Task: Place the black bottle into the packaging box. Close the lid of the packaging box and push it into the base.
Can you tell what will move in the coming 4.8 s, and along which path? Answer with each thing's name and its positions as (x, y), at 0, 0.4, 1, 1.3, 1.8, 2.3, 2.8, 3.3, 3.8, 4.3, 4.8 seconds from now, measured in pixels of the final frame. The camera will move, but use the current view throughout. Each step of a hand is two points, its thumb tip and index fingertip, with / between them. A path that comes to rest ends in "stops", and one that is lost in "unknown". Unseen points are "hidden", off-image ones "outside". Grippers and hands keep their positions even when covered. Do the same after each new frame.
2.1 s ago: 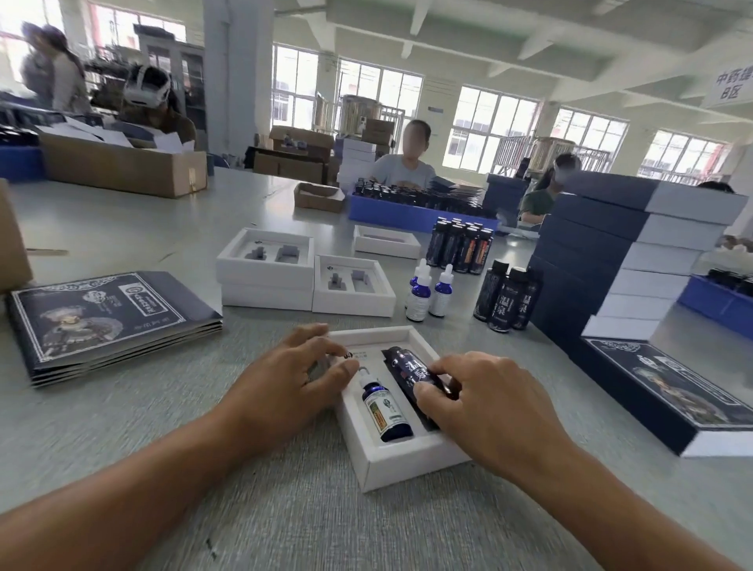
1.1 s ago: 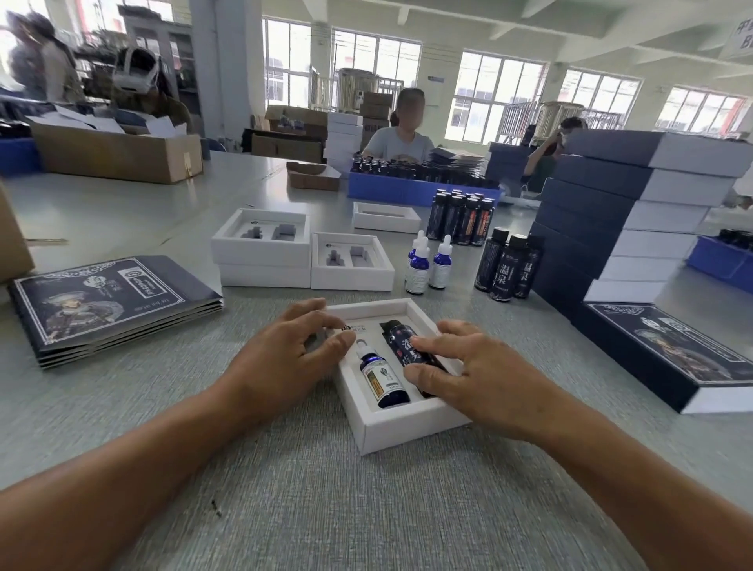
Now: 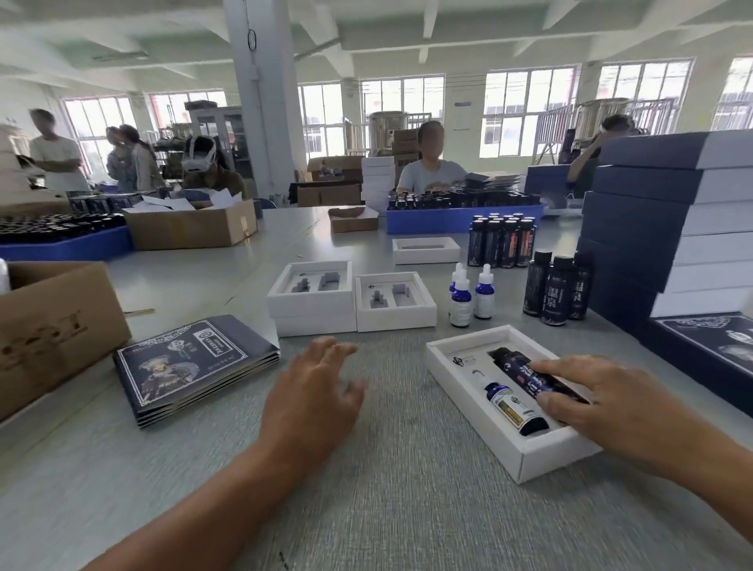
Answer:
white foam packaging tray: (509, 400) (516, 411) (519, 424) (518, 421) (521, 415) (515, 411) (557, 419) (545, 427) (525, 458) (529, 458) (461, 449)
black bottle: (529, 377) (530, 386) (533, 392) (533, 388) (534, 383) (532, 383) (567, 387) (557, 395) (529, 420) (529, 420) (485, 414)
small blue dropper bottle: (511, 404) (521, 421) (534, 431) (533, 426) (536, 418) (531, 420) (574, 428) (565, 438) (540, 468) (546, 471) (477, 461)
navy illustrated box sleeve: (192, 357) (236, 376) (362, 423) (366, 411) (369, 396) (371, 396) (371, 381) (362, 378) (361, 382) (367, 385) (366, 365)
left hand: (364, 374)/(354, 338) (336, 379)/(305, 383) (337, 388)/(303, 365) (325, 366)/(316, 339) (305, 332)/(309, 311) (313, 334)/(307, 312) (298, 337)/(294, 321) (300, 349)/(291, 332) (300, 347)/(289, 329) (303, 348)/(308, 350) (322, 352)/(296, 337)
right hand: (536, 394)/(524, 358) (536, 407)/(522, 371) (539, 410)/(526, 378) (539, 407)/(527, 375) (541, 400)/(528, 368) (535, 406)/(523, 365) (582, 411)/(564, 368) (567, 416)/(553, 379) (543, 443)/(521, 403) (548, 444)/(520, 401) (485, 440)/(482, 396)

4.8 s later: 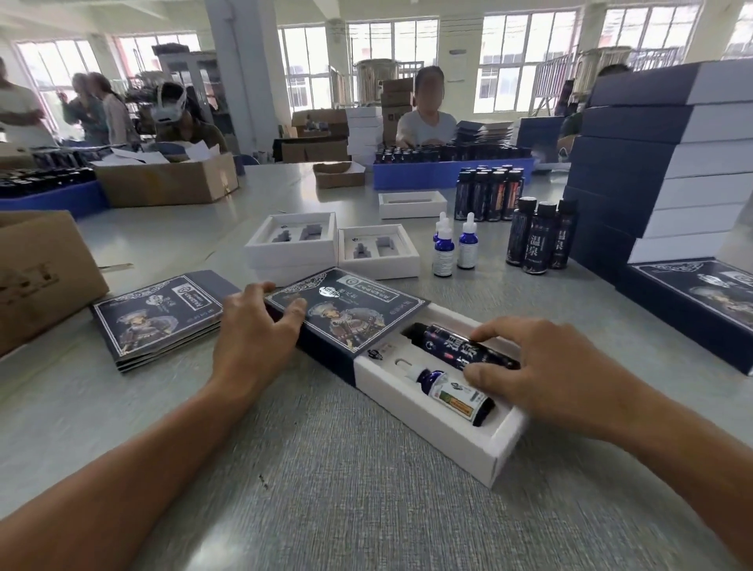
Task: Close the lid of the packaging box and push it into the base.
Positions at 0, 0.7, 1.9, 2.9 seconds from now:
white foam packaging tray: (435, 383) (384, 413) (390, 383) (388, 378)
black bottle: (459, 351) (404, 391) (409, 367) hidden
small blue dropper bottle: (449, 393) (356, 423) (360, 374) hidden
navy illustrated box sleeve: (345, 310) (349, 307) (379, 321) (380, 321)
left hand: (301, 298)/(275, 284) (312, 299)/(298, 279) (339, 314)/(334, 288) (340, 311)/(334, 289)
right hand: (458, 373)/(457, 335) (450, 517)/(401, 328) (419, 404)/(422, 325) (434, 381)/(430, 327)

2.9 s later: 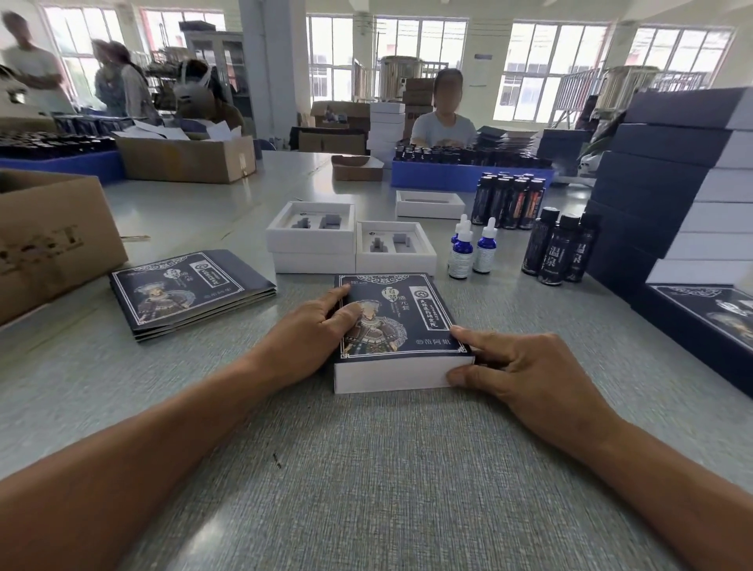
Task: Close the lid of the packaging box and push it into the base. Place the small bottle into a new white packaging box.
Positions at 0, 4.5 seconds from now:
navy illustrated box sleeve: (398, 316) (741, 290)
left hand: (359, 302)/(353, 280) (382, 322)/(383, 323)
right hand: (450, 379)/(448, 326) (661, 249)/(652, 257)

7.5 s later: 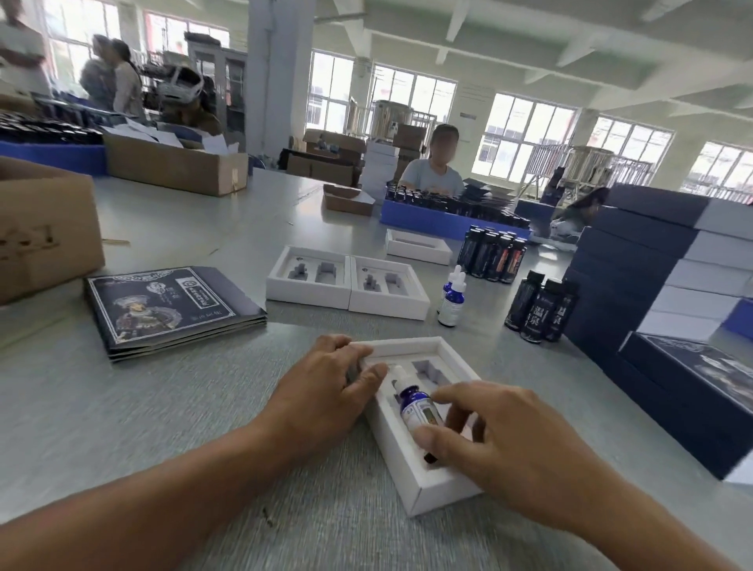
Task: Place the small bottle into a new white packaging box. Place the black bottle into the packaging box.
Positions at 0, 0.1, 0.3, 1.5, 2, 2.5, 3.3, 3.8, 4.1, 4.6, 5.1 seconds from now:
white foam packaging tray: (426, 418) (422, 418) (424, 420) (475, 413) (453, 412) (440, 411) (457, 441) (450, 441) (446, 441) stops
small blue dropper bottle: (418, 410) (419, 419) (420, 422) (419, 436) stops
black bottle: (561, 311) (561, 311) (561, 311) (561, 311) (561, 311) (572, 320) (478, 388) (466, 414) (470, 417) (461, 422) (462, 422)
left hand: (383, 360)/(373, 338) (383, 360)/(373, 337) (383, 362)/(373, 338) (408, 392)/(409, 363) unknown
right hand: (415, 431)/(420, 386) (425, 428)/(425, 394) (427, 433)/(425, 390) (535, 355)/(535, 360) (563, 337)/(587, 315) (558, 344)/(565, 339) (470, 417)/(488, 355) (463, 414)/(471, 401) (455, 438)/(468, 404) (458, 430)/(466, 415) (445, 450)/(462, 403)

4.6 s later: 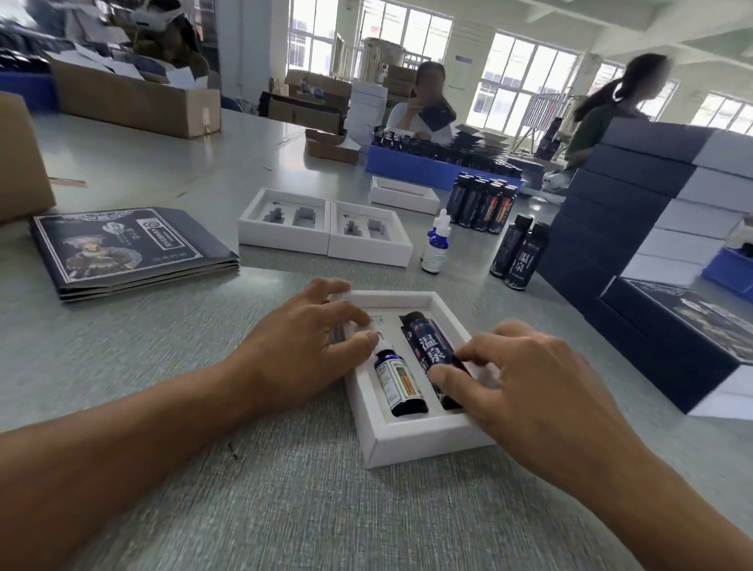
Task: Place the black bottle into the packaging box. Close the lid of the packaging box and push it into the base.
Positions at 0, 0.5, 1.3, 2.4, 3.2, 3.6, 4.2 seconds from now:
white foam packaging tray: (414, 374) (414, 375) (416, 376) (417, 378) (465, 378) (485, 378) (482, 375)
small blue dropper bottle: (397, 379) (397, 379) (397, 379) (397, 379) (466, 387) (498, 391) (494, 385)
black bottle: (433, 356) (434, 356) (434, 362) (440, 369) (479, 356) (494, 351) (498, 347)
navy illustrated box sleeve: (127, 244) (127, 244) (127, 244) (127, 244) (137, 243) (338, 343) (345, 325)
left hand: (377, 334)/(374, 323) (378, 331)/(374, 324) (379, 335)/(378, 327) (385, 329)/(378, 322) (228, 269)/(189, 263) (353, 322)/(339, 293) (306, 280)/(301, 241)
right hand: (430, 365)/(442, 352) (415, 383)/(438, 341) (426, 365)/(445, 357) (447, 375)/(431, 342) unknown

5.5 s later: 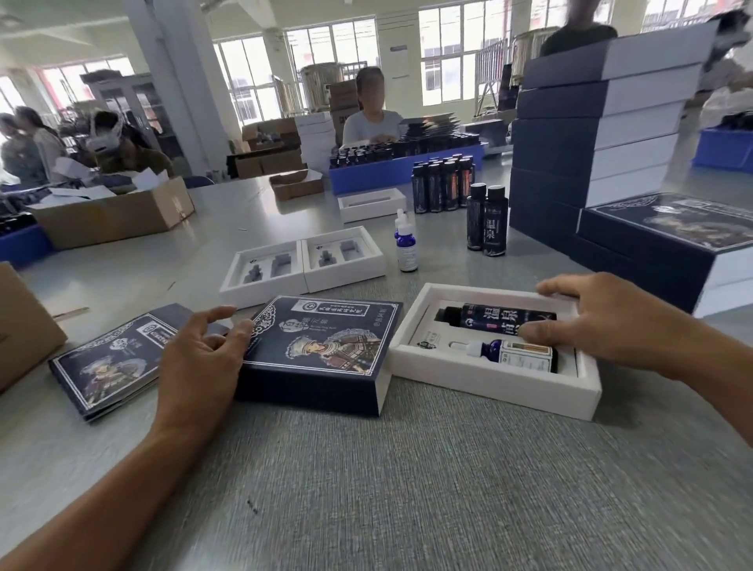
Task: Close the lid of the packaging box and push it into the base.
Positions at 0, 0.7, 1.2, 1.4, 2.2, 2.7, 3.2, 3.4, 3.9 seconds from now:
white foam packaging tray: (494, 347) (485, 365) (489, 365) (496, 366) (353, 462) (337, 438) (361, 421) (362, 410) (359, 420)
small blue dropper bottle: (513, 354) (502, 375) (506, 375) (513, 376) (322, 474) (303, 431) (327, 412) hidden hidden
black bottle: (497, 320) (478, 338) (482, 337) (483, 339) (369, 427) (353, 406) (379, 396) hidden hidden
navy illustrated box sleeve: (321, 339) (314, 342) (319, 342) (325, 346) (299, 327) (309, 330) (335, 345) (336, 347) (322, 360)
left hand: (250, 318)/(243, 304) (248, 323)/(244, 311) (248, 324)/(245, 313) (258, 323)/(257, 313) (267, 323)/(245, 313) (281, 320)/(268, 303) (308, 330)/(300, 309) (310, 333)/(301, 313) (287, 304)/(289, 302)
right hand: (516, 332)/(527, 289) (509, 352)/(501, 299) (514, 353)/(502, 301) (519, 353)/(502, 303) (445, 531)/(382, 368) (402, 495)/(377, 359) (404, 431)/(391, 335) (403, 409)/(393, 348) (405, 412)/(401, 364)

